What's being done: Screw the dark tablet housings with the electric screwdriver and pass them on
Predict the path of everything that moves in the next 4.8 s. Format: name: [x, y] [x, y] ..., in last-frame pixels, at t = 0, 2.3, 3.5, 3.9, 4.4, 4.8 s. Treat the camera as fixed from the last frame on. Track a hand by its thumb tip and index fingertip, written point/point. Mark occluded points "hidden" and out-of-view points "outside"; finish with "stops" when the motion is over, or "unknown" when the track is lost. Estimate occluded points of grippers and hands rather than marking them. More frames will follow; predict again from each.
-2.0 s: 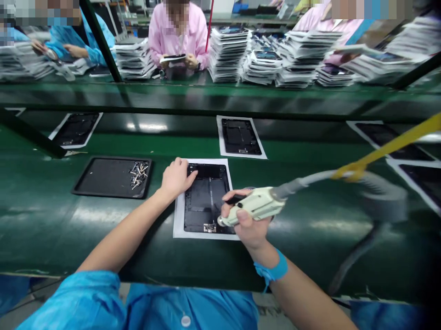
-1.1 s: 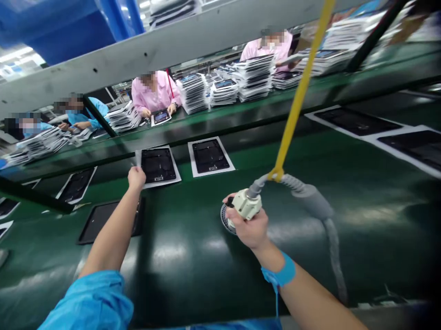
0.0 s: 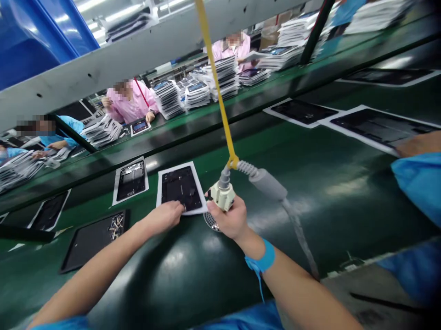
dark tablet housing on white sheet: [181, 190] [194, 272] stops
small metal strip part: hidden hidden hidden hidden [150, 235] [163, 228]
left hand: [179, 214]/[182, 217] [139, 247]/[147, 252] [113, 221]/[118, 220] [110, 220]/[109, 223] [150, 236]/[156, 234] [161, 232]/[166, 234]
right hand: [207, 202]/[208, 197] [207, 206]/[211, 205] [206, 205]/[210, 212] [206, 205]/[210, 211] [205, 205]/[208, 205] [204, 206]/[208, 205]

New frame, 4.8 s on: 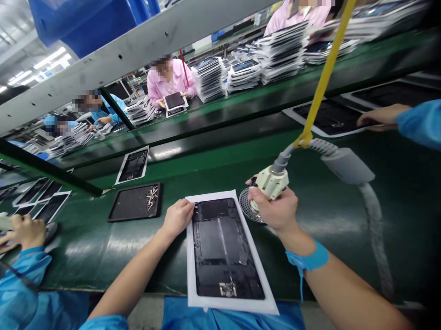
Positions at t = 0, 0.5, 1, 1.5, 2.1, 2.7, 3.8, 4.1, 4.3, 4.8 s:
pale green electric screwdriver: [271, 183] [275, 184] [277, 183] [272, 186] [279, 185] [199, 185] [277, 177] [274, 190] stops
dark tablet housing on white sheet: [224, 246] [224, 246] [224, 246] [224, 246] [224, 246] [224, 246] [225, 245] [217, 209] [216, 202] [217, 203]
left hand: [191, 207]/[195, 210] [191, 209]/[194, 213] [196, 215]/[196, 207] [192, 204]/[195, 204] [194, 203]/[197, 204] [195, 206]/[201, 208] [216, 198]/[215, 199] [210, 175]/[210, 178] [207, 170]/[207, 173] [207, 171]/[208, 174]
right hand: [249, 188]/[251, 188] [251, 187]/[254, 193] [251, 187]/[253, 184] [249, 190]/[251, 186] [252, 187]/[255, 182] [185, 191]/[187, 185] [251, 179]/[256, 171] [248, 191]/[251, 186] stops

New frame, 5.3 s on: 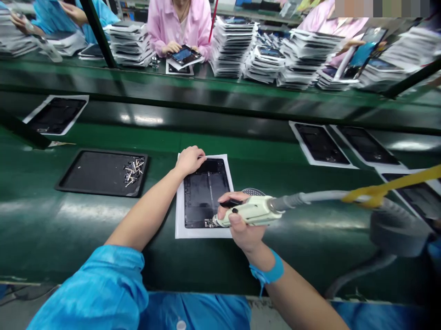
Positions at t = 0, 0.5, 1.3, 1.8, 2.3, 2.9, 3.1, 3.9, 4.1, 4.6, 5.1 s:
pale green electric screwdriver: [252, 212] [243, 213] [233, 207] [289, 197] [285, 199] [281, 201] [279, 202] [307, 201] [312, 190] [292, 176] [288, 183]
dark tablet housing on white sheet: [205, 193] [205, 193] [201, 189] [189, 161] [178, 127] [151, 124] stops
dark tablet housing on white sheet: [320, 144] [320, 144] [320, 144] [320, 144] [320, 144] [318, 132] [309, 131] [236, 168] [219, 210] [209, 242] [207, 240]
left hand: [205, 158]/[204, 159] [205, 157]/[204, 158] [185, 199]/[173, 202] [170, 155]/[170, 156] [181, 128]/[179, 126] [282, 154]/[279, 155] [283, 153]/[278, 152] [201, 185]/[196, 189] [185, 241]/[181, 246] [174, 287]/[176, 283] [118, 184]/[121, 188]
right hand: [227, 212]/[231, 198] [219, 212]/[221, 201] [210, 208]/[213, 201] [265, 193]/[262, 187] unknown

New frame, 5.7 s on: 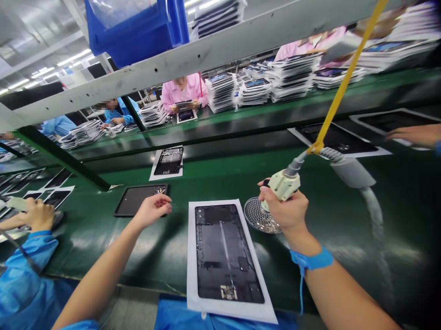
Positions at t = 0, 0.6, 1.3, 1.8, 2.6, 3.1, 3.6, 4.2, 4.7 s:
pale green electric screwdriver: [282, 186] [283, 188] [284, 189] [286, 193] [286, 199] [236, 189] [203, 188] [231, 181] [296, 191]
small metal strip part: [170, 204] [195, 206] hidden hidden hidden hidden hidden hidden hidden
left hand: [172, 205]/[170, 203] [194, 206]/[197, 209] [200, 215]/[200, 214] [189, 202]/[192, 202] [193, 206]/[197, 207] [196, 206]/[200, 208] [198, 208]/[202, 209] [194, 206]/[199, 207] [219, 204]/[215, 205]
right hand: [261, 187]/[263, 187] [259, 190]/[261, 190] [259, 190]/[262, 192] [259, 193]/[262, 192] [261, 199]/[265, 196] [217, 193]/[220, 188] [189, 192]/[192, 189] [212, 184]/[216, 180] [268, 189]/[272, 186]

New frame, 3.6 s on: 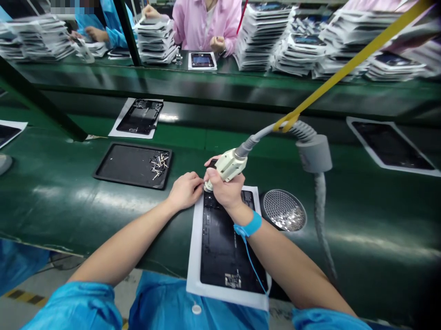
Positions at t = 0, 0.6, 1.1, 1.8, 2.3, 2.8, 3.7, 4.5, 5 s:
pale green electric screwdriver: [228, 167] [283, 168] [359, 197] [353, 203] [352, 200] [359, 206] [272, 206] [350, 204] [330, 198]
dark tablet housing on white sheet: [229, 241] [229, 241] [229, 234] [228, 187] [229, 188] [229, 188] [229, 188] [225, 186] [212, 141]
left hand: [202, 185]/[205, 186] [199, 182]/[203, 184] [226, 184]/[221, 184] [225, 150]/[224, 153] [226, 150]/[225, 153] [226, 151]/[227, 153] [228, 148]/[227, 151] [198, 193]/[190, 198] [187, 133]/[187, 136]
right hand: [206, 169]/[209, 165] [251, 167]/[253, 160] [317, 186]/[320, 183] [309, 191]/[317, 187] [311, 190]/[316, 186] [310, 194]/[316, 188] [243, 203]/[249, 193] [315, 194]/[317, 190] [305, 194]/[304, 187]

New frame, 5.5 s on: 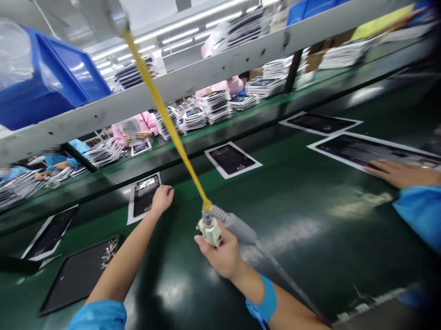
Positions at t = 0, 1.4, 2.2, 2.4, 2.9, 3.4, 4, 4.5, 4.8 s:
pale green electric screwdriver: [210, 230] [226, 217] [220, 214] stops
dark tablet housing on white sheet: [145, 196] [71, 245] stops
dark tablet housing on white sheet: [232, 159] [178, 278] [190, 326] stops
small metal strip part: hidden hidden hidden hidden [95, 264] [97, 268] [105, 262] [105, 260] [107, 263]
left hand: [172, 191]/[173, 190] outside [110, 271]/[114, 272] [110, 272]/[113, 276] [97, 265]/[94, 276] [99, 269]/[98, 271] [104, 267]/[104, 263] [102, 264]/[103, 260] [103, 265]/[103, 266]
right hand: [197, 235]/[197, 230] [208, 222]/[212, 215] [202, 220]/[207, 218] [203, 219]/[209, 217] [204, 219]/[209, 214] [204, 220]/[209, 216] [203, 221]/[208, 219] [202, 220]/[207, 215] [202, 221]/[207, 215]

